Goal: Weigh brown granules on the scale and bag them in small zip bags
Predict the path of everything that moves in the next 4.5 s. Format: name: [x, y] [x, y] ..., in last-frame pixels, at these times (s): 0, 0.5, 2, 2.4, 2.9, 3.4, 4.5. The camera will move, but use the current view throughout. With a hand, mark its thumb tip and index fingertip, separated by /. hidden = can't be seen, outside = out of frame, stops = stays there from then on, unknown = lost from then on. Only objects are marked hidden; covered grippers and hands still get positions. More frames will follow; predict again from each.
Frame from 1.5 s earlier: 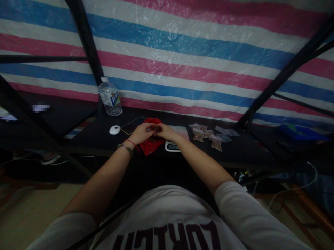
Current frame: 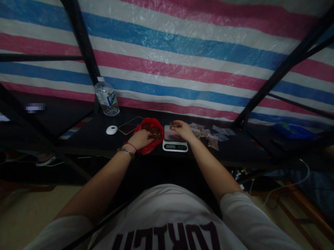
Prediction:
small clear plastic cup: [174, 126] [184, 129] [180, 132] stops
small clear zip bag: hidden hidden hidden [156, 138] [167, 150] [168, 144] [164, 138]
left hand: [154, 139]/[153, 138] [152, 138]/[148, 137] [153, 135]/[150, 129] [164, 142]/[161, 128] [171, 156]/[176, 138] [166, 152]/[168, 134] [163, 144]/[164, 131]
right hand: [171, 129]/[172, 123] [179, 131]/[181, 125] [192, 132]/[191, 129] [185, 134]/[181, 132] [169, 152]/[166, 154] [176, 148]/[169, 147] [170, 145]/[167, 137]

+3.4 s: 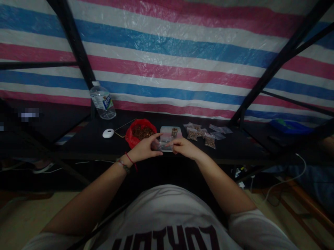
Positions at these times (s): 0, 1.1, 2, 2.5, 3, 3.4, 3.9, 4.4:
small clear plastic cup: [174, 132] [174, 132] [166, 128] [149, 129] [148, 130] [159, 127] [173, 131] [172, 133]
small clear zip bag: [163, 144] [160, 139] [131, 129] [137, 132] [138, 133] [138, 131] [139, 134] [141, 139]
left hand: [162, 153]/[163, 135] [159, 144]/[159, 132] [139, 131]/[133, 125] [141, 136]/[140, 130] [142, 136]/[141, 130] [144, 135]/[140, 128] [147, 138]/[143, 133] [134, 127]/[148, 128]
right hand: [172, 148]/[165, 148] [166, 145]/[162, 138] [165, 132]/[165, 125] [150, 135]/[146, 128] [148, 135]/[145, 129] [157, 133]/[156, 125] [171, 134]/[172, 127] [156, 140]/[155, 141]

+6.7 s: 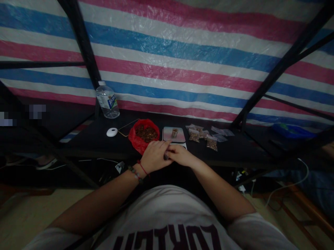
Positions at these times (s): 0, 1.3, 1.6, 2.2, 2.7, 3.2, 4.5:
small clear zip bag: [167, 155] [173, 167] [172, 167] [172, 167] [172, 167] [172, 167] [175, 159]
left hand: [172, 160]/[173, 143] [154, 124]/[155, 126] [152, 128]/[154, 129] [153, 135]/[150, 136] [150, 138]/[148, 136] [149, 138]/[152, 135] [175, 133]/[176, 122]
right hand: [166, 155]/[163, 157] [183, 167]/[174, 168] [183, 167]/[173, 168] [182, 167]/[173, 168] [183, 167]/[173, 168] [183, 167]/[173, 168] [181, 161]/[176, 161]

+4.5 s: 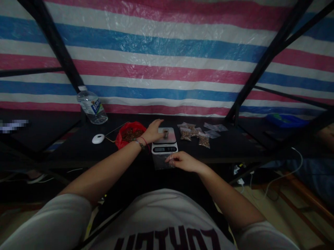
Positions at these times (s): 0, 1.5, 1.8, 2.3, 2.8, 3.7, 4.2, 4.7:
small clear plastic cup: [166, 134] [166, 134] [166, 133] [155, 146] [156, 141] [164, 134] stops
small clear zip bag: [163, 161] [143, 156] [144, 153] [146, 151] [142, 157] [150, 165] [150, 167] [151, 170]
left hand: [163, 134]/[164, 122] [148, 163]/[150, 149] [150, 160]/[150, 148] [153, 157]/[151, 148] [144, 150]/[149, 145] [156, 174]/[162, 160] [154, 177]/[160, 162] [154, 181]/[162, 166]
right hand: [170, 163]/[165, 163] [164, 133]/[166, 123] [165, 134]/[165, 128] [151, 153]/[150, 143] [156, 149]/[153, 135] [164, 135]/[165, 125] [177, 135]/[175, 131] [176, 134]/[173, 133]

